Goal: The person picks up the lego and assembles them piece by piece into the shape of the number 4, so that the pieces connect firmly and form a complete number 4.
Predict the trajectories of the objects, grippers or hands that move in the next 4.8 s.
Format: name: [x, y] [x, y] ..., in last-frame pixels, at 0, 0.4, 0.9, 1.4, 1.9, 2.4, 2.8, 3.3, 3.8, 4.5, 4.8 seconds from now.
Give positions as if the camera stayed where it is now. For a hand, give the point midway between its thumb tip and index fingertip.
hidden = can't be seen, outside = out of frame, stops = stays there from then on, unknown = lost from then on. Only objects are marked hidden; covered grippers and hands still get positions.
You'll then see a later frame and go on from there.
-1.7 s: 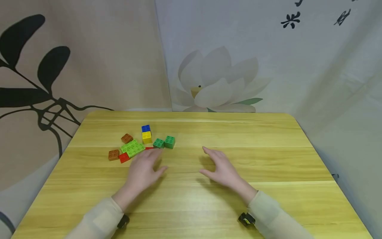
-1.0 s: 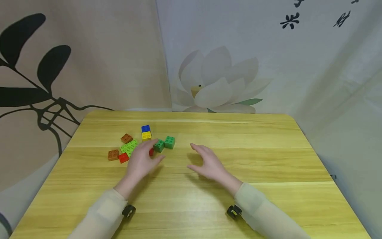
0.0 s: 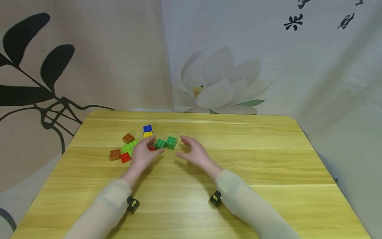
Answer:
green square lego brick: [160, 144] [160, 144] [160, 144] [160, 144] [159, 146] [163, 145] [167, 146] [172, 147] [182, 149] [194, 147] [197, 147]
green square lego brick: [171, 143] [171, 143] [171, 143] [171, 143] [178, 149] [190, 152] [198, 154] [203, 155] [203, 156] [199, 156] [197, 157]
left hand: [156, 143] [156, 143] [157, 143] [156, 144] [154, 144] [159, 143] [162, 144] [167, 146] [177, 146] [189, 145] [192, 145]
right hand: [175, 144] [171, 142] [168, 141] [168, 142] [175, 147] [187, 151] [195, 153] [200, 154] [201, 155] [196, 154] [195, 154]

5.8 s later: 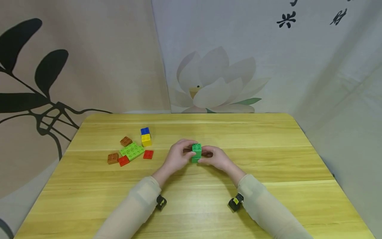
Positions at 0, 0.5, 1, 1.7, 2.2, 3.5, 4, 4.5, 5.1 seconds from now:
left hand: [193, 148] [193, 148] [193, 149] [193, 150] [193, 150] [181, 145] [161, 147] [143, 146] [135, 148]

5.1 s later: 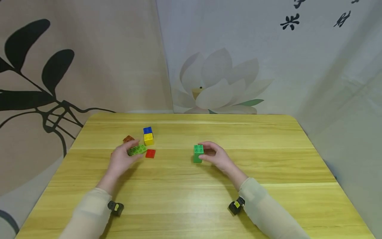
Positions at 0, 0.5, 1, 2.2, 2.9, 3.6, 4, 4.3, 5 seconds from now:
lime green 2x4 lego plate: [138, 151] [138, 151] [139, 151] [144, 149] [163, 149] [184, 145] [192, 146] stops
left hand: [137, 147] [137, 149] [138, 150] [144, 148] [164, 148] [184, 144] [193, 145] stops

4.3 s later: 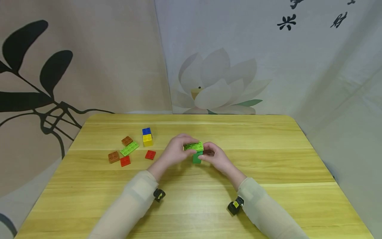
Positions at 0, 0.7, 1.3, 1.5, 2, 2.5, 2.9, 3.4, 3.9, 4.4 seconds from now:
left hand: [194, 147] [194, 148] [194, 148] [194, 148] [194, 148] [194, 148] [195, 148] [195, 147] [179, 138] [150, 139]

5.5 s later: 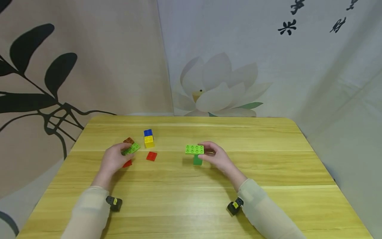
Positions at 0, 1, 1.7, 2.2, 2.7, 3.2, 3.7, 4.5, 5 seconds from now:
lime green 2x4 lego plate: [132, 149] [132, 149] [133, 149] [131, 147] [131, 145] [143, 146] [164, 146] [184, 147] [187, 147]
left hand: [129, 149] [131, 148] [131, 148] [130, 147] [131, 145] [142, 145] [164, 145] [185, 147] [186, 147]

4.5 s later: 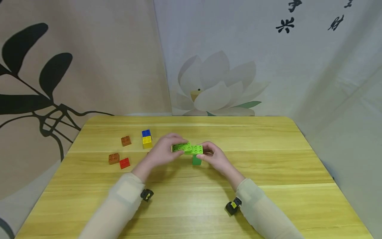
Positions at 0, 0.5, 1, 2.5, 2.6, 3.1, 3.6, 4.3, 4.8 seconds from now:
left hand: [183, 147] [185, 148] [185, 147] [185, 148] [185, 148] [185, 148] [185, 148] [185, 147] [175, 141]

